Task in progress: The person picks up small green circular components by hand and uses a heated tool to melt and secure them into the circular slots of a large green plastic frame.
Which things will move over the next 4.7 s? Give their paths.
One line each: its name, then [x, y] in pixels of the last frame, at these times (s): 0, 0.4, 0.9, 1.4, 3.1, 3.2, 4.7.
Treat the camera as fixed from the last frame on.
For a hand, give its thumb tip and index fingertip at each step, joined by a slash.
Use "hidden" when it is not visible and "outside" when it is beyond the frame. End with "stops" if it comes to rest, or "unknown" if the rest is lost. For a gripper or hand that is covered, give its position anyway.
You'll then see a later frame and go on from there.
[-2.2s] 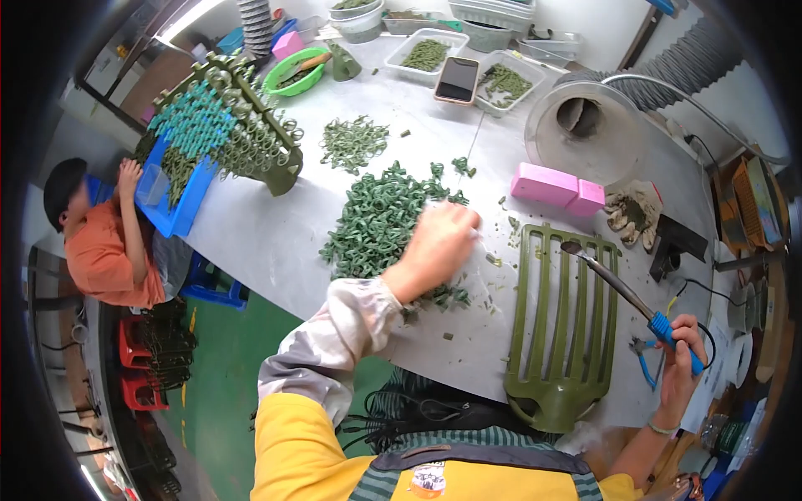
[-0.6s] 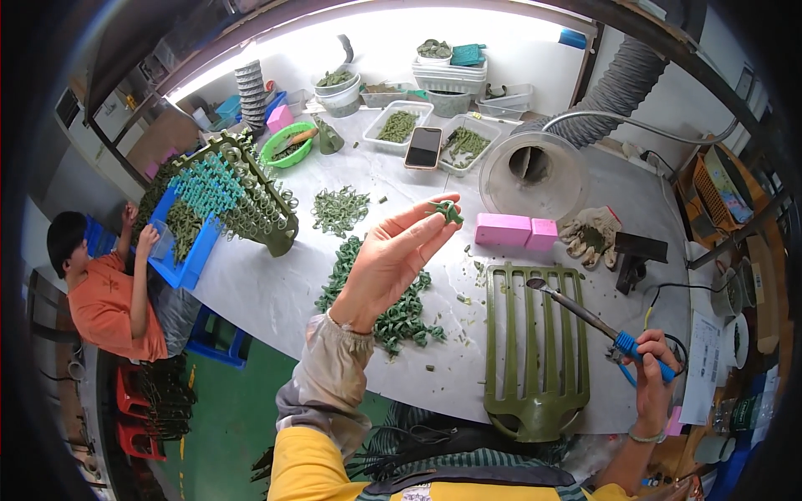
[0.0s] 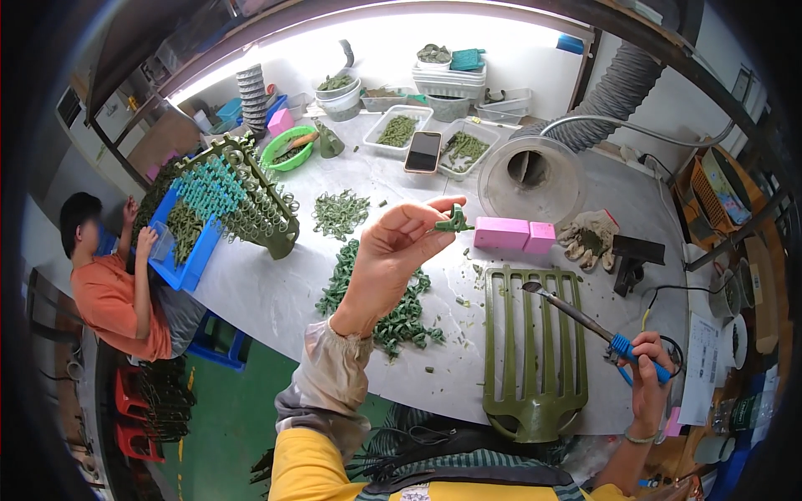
blue-handled soldering iron: [608, 337] [609, 338] [610, 339] [610, 340] [560, 307] [560, 307] [596, 308]
small green plastic ring: [455, 220] [457, 225] [442, 218] [448, 197] [479, 276] [479, 277] hidden
left hand: [446, 238]/[444, 221] [441, 238]/[447, 222] [418, 223]/[431, 216] [417, 194]/[437, 178] [472, 283]/[473, 277] [472, 283]/[474, 278] [497, 401]/[500, 371]

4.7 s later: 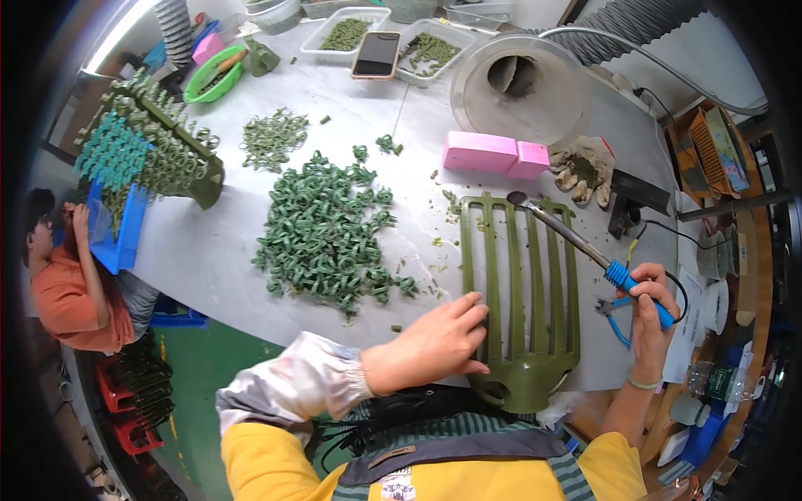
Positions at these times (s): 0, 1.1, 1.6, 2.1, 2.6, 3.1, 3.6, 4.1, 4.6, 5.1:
blue-handled soldering iron: [603, 262] [602, 285] [578, 287] [554, 270] [565, 286] [565, 291] [574, 296] [567, 292] [556, 282] [569, 310]
small green plastic ring: hidden [436, 208] [460, 205] stops
small green plastic ring: [360, 153] [360, 153] [360, 153] [360, 153] [360, 153] [363, 152] [443, 213] [461, 227] stops
left hand: [481, 364]/[483, 327] [435, 218]/[441, 204] [453, 214]/[463, 196] [454, 213]/[467, 197] [455, 209]/[468, 187] [359, 153]/[369, 140] [429, 219]/[439, 201] [453, 237]/[468, 219] [452, 234]/[470, 218] [387, 125]/[377, 114]
right hand: [639, 298]/[631, 297] [650, 323]/[633, 329] [625, 315]/[609, 307] [599, 287]/[580, 285] [614, 300]/[595, 303] [620, 306]/[600, 309] [626, 315]/[607, 315] [616, 310]/[597, 310] [600, 298]/[583, 298] [622, 319]/[603, 321]

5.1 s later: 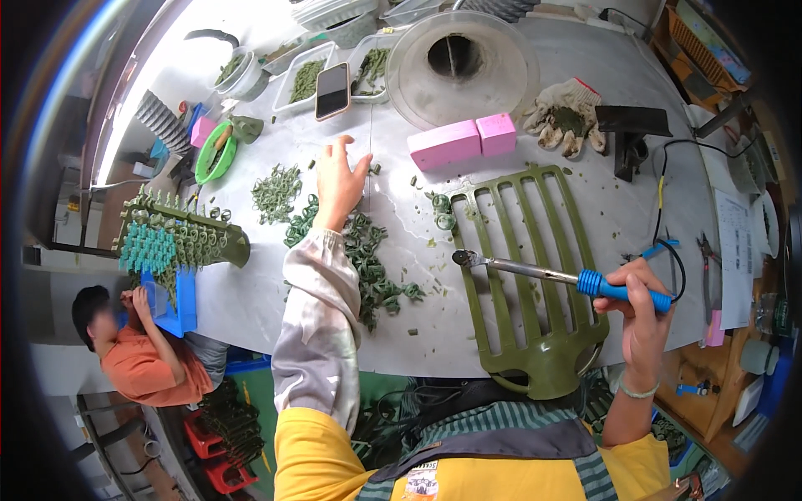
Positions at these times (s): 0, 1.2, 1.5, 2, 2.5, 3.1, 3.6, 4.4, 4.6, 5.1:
blue-handled soldering iron: [570, 278] [591, 283] [582, 282] [561, 270] [577, 291] [580, 294] [576, 292] [586, 310] stops
small green plastic ring: hidden [417, 251] [431, 253] [442, 247] [453, 241] stops
small green plastic ring: hidden hidden hidden hidden hidden [428, 263] [461, 265] stops
left hand: [360, 151]/[350, 144] [417, 261]/[423, 241] [432, 266]/[439, 245] unknown
right hand: [634, 275]/[614, 282] [656, 287]/[634, 292] [645, 284]/[625, 289] [616, 272]/[597, 277] [640, 284]/[621, 293] [644, 290]/[625, 299] [635, 288]/[614, 296] [648, 303]/[630, 310] stops

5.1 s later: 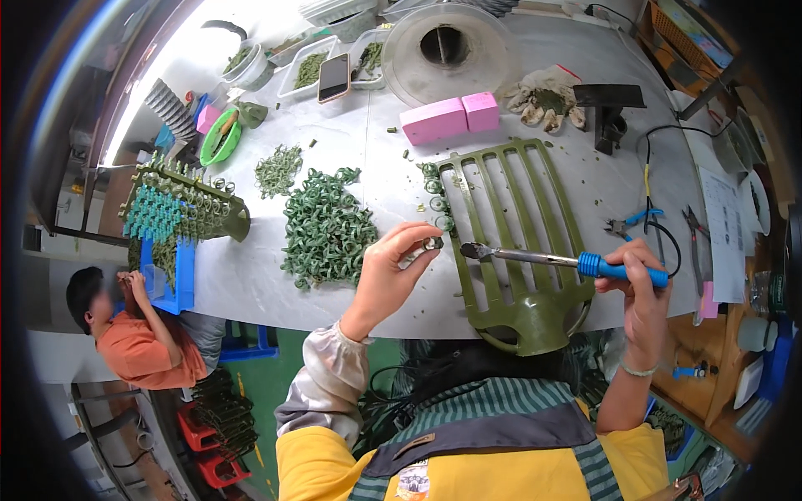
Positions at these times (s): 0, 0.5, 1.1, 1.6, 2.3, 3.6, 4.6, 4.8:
blue-handled soldering iron: [570, 262] [553, 256] [574, 279] [581, 277] [560, 272] [590, 294] [606, 297] [611, 287]
small green plastic ring: [432, 243] [454, 247] stops
small green plastic ring: hidden hidden [363, 215] [397, 234] [457, 268] stops
small green plastic ring: hidden hidden hidden hidden hidden [435, 292] [457, 287] [457, 287]
left hand: [433, 252]/[438, 232] [444, 258]/[453, 236] [360, 220]/[362, 210] [397, 251]/[400, 228] [452, 276]/[457, 258] [433, 304]/[440, 283] [399, 258]/[400, 235] [401, 261]/[411, 236]
right hand: [632, 254]/[614, 261] [612, 246]/[594, 256] [636, 263]/[619, 274] [645, 265]/[627, 275] [620, 259]/[604, 270] [654, 276]/[636, 288] [667, 281]/[651, 292] [673, 273]/[656, 283]

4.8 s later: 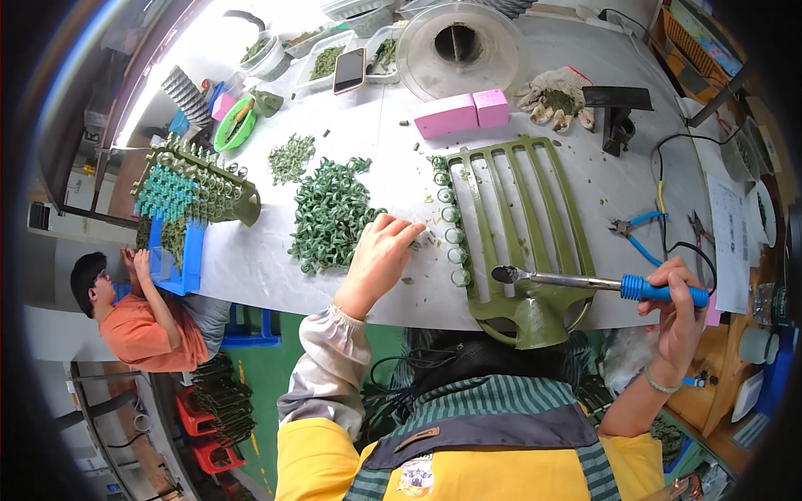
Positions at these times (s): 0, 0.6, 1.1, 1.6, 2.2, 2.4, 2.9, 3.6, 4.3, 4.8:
blue-handled soldering iron: [613, 284] [568, 188] [556, 179] [581, 201] [588, 204] [588, 205] [586, 205] [576, 202] [567, 199] [581, 212]
small green plastic ring: [415, 242] [455, 158] [469, 162] [464, 156] stops
small green plastic ring: hidden hidden hidden hidden hidden [358, 164] [377, 173] [384, 172] [469, 176] [470, 176]
left hand: [409, 250]/[420, 226] [455, 168]/[462, 149] [460, 166]/[469, 151] [367, 162]/[373, 145] [356, 166]/[355, 150] [361, 172]/[366, 157] [376, 173]/[381, 165] [387, 178]/[391, 168] [464, 183]/[473, 166] [468, 182]/[473, 162]
right hand: [675, 274]/[658, 283] [623, 188]/[606, 193] [608, 178]/[591, 186] [639, 198]/[620, 206] [649, 203]/[629, 211] stops

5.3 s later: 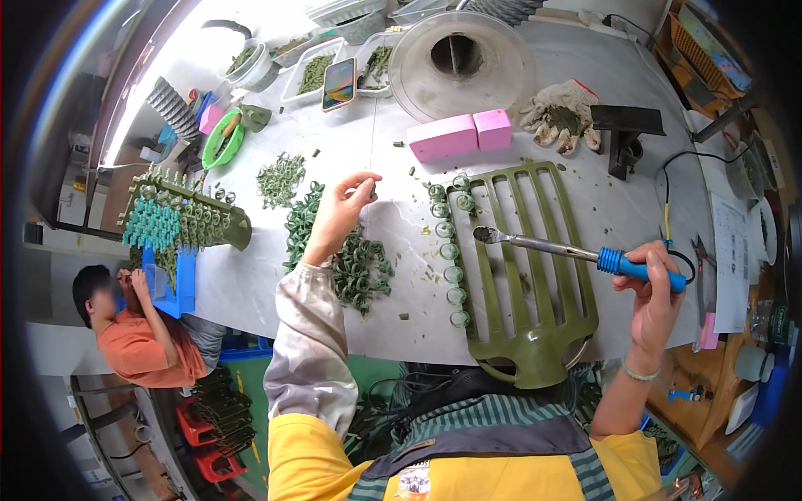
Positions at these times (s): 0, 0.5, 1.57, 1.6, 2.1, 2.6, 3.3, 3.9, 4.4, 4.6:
blue-handled soldering iron: [590, 256] [594, 259] [593, 271] [593, 270] [599, 276] [589, 274] [600, 291] [607, 294] [592, 288] [583, 285]
small green plastic ring: [371, 194] [415, 210] [472, 222] stops
small green plastic ring: hidden hidden hidden hidden [360, 209] [475, 247] stops
small green plastic ring: hidden hidden hidden hidden hidden hidden hidden [386, 241] [482, 269] [481, 269]
left hand: [374, 187]/[375, 179] [418, 221]/[426, 202] [454, 222]/[461, 206] [439, 213]/[443, 196] [363, 217]/[371, 202] [469, 257]/[479, 238] [394, 229]/[393, 214] [391, 254]/[395, 235] [474, 280]/[485, 261] [473, 280]/[487, 261]
right hand: [654, 253]/[632, 262] [656, 256]/[635, 265] [655, 264]/[635, 272] [655, 264]/[636, 272] [663, 273]/[641, 279] [647, 269]/[629, 276] [661, 281]/[643, 289] [670, 288]/[650, 296] [650, 280]/[632, 286] [642, 277]/[625, 283]

